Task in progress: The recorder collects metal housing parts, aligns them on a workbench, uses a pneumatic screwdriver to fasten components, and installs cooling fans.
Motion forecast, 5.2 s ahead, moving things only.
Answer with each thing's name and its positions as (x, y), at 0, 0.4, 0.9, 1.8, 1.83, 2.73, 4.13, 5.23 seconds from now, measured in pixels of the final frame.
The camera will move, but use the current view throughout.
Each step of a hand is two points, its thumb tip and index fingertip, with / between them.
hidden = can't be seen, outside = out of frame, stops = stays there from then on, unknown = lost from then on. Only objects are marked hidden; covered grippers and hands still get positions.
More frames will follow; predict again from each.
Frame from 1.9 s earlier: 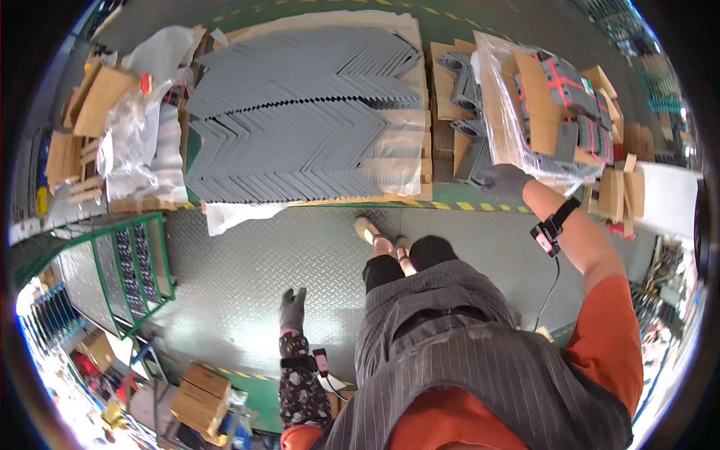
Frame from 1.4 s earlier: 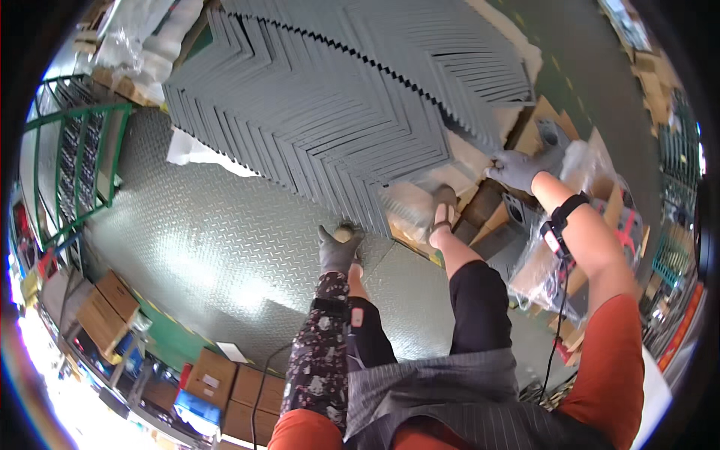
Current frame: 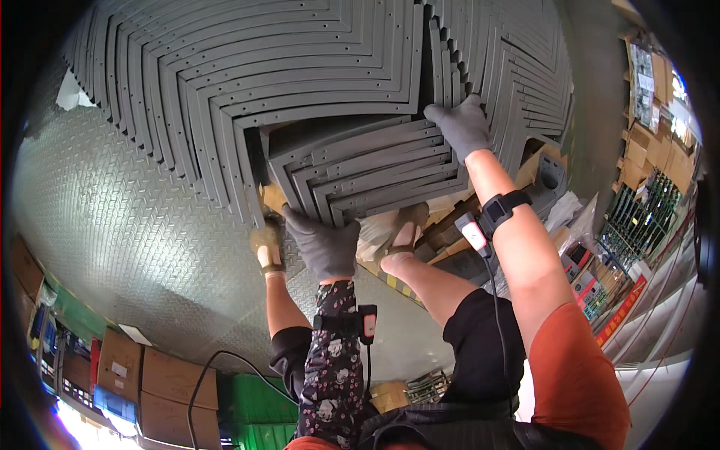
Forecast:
stack of gray metal housings: (374, 169) (363, 201) (369, 212) outside outside hidden hidden hidden
left hand: (347, 218)/(284, 205) (331, 244)/(286, 230) (336, 256)/(293, 236) outside outside unknown
right hand: (429, 113)/(465, 109) (418, 149)/(446, 134) (435, 170)/(458, 157) (569, 401)/(612, 353) (569, 420)/(616, 377) unknown

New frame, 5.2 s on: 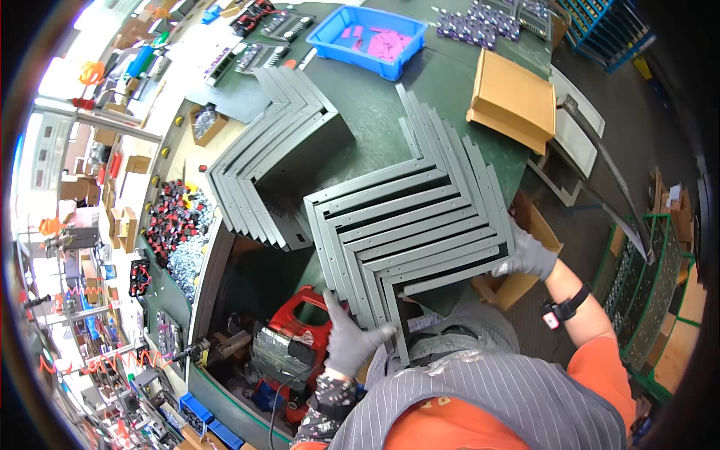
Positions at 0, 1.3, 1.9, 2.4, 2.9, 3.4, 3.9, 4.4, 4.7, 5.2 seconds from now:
stack of gray metal housings: (407, 225) (326, 159) (337, 168) (408, 250) hidden hidden hidden hidden hidden hidden
left hand: (395, 328)/(327, 290) (262, 181)/(230, 153) (283, 150)/(256, 126) (494, 369)/(501, 353) (535, 412)/(538, 401) (553, 437)/(556, 429) outside/(545, 447) outside/(546, 449) outside outside/(530, 449)
right hand: (496, 274)/(495, 203) (405, 171)/(404, 132) (439, 210)/(454, 181) (517, 401)/(525, 392) (482, 441)/(482, 437) outside outside outside outside outside

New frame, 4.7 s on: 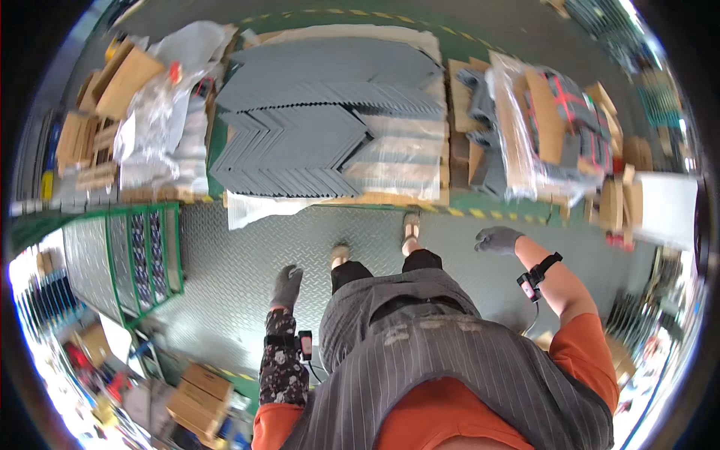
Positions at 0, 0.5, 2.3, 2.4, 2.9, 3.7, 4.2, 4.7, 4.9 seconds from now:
stack of gray metal housings: (335, 152) (335, 152) (349, 154) (350, 155) (358, 159) (363, 164) stops
left hand: (302, 271)/(295, 267) (334, 263)/(325, 266) (358, 178)/(334, 192) (355, 176)/(330, 190) (361, 184)/(344, 194) (369, 191)/(350, 199) stops
right hand: (478, 249)/(477, 238) (438, 125)/(434, 123) (343, 116)/(349, 115) (344, 120)/(352, 112) (354, 129)/(360, 118) (355, 131)/(358, 121) (352, 128)/(353, 120) stops

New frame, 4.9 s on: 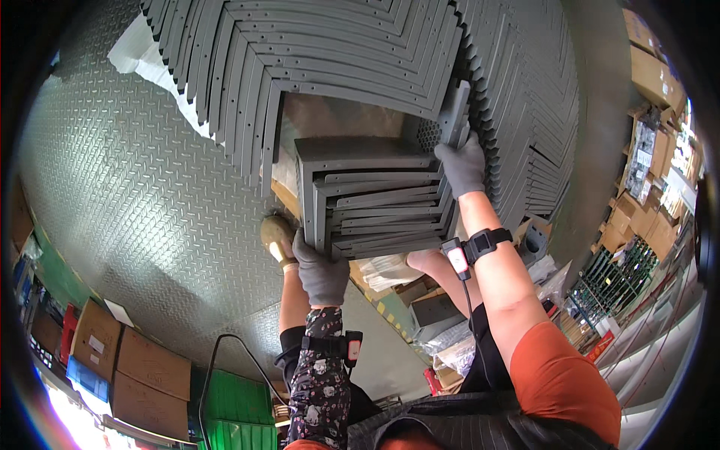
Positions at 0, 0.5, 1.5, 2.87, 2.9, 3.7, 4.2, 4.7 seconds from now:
stack of gray metal housings: (377, 200) (373, 201) (377, 201) (369, 196) (367, 197) (387, 220) (395, 216) (420, 204)
left hand: (337, 246)/(301, 229) (335, 253)/(297, 231) (334, 261)/(301, 237) (324, 151)/(313, 146) (323, 150)/(313, 150) (352, 204)/(337, 184) (371, 206)/(355, 193) (398, 200)/(388, 193)
right hand: (440, 145)/(457, 136) (435, 153)/(455, 144) (442, 158)/(457, 152) (430, 226)/(419, 213) (431, 225)/(419, 213) unknown

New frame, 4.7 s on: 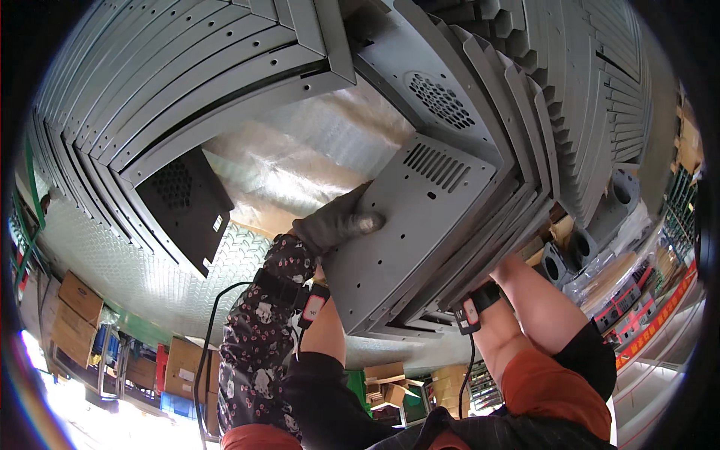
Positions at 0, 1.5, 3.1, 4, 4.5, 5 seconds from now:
stack of gray metal housings: (439, 202) hidden (107, 435) (84, 395) (85, 387) (87, 381)

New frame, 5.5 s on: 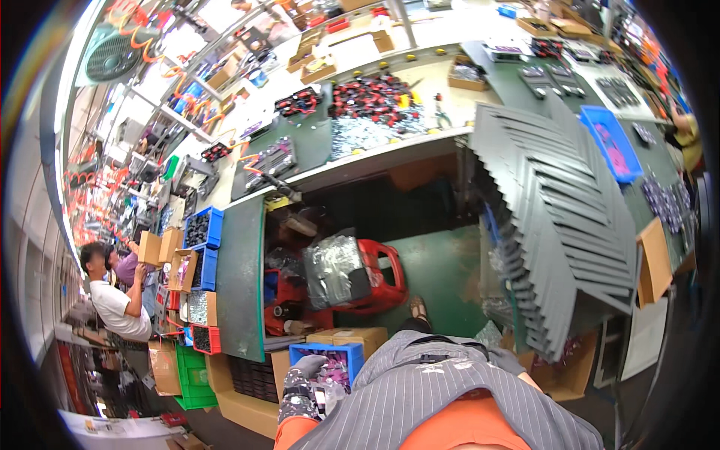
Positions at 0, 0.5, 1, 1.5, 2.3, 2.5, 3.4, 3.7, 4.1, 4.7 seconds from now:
red plastic stool with taped cushion: (352, 273) (352, 273) (350, 282) (375, 289) hidden hidden hidden hidden hidden hidden
left hand: (323, 359)/(324, 361) (271, 306)/(260, 300) (272, 311)/(242, 306) (275, 312)/(244, 309) (278, 314)/(248, 311) (279, 314)/(252, 313) (263, 272)/(245, 260) (263, 243)/(248, 231) stops
right hand: (487, 354)/(486, 353) (417, 254)/(422, 258) (323, 244)/(317, 239) (321, 266)/(316, 268) (323, 259)/(323, 261) (313, 255)/(314, 259) (317, 203)/(317, 199) (336, 149)/(346, 148) (313, 157)/(319, 160) (283, 172)/(286, 173)

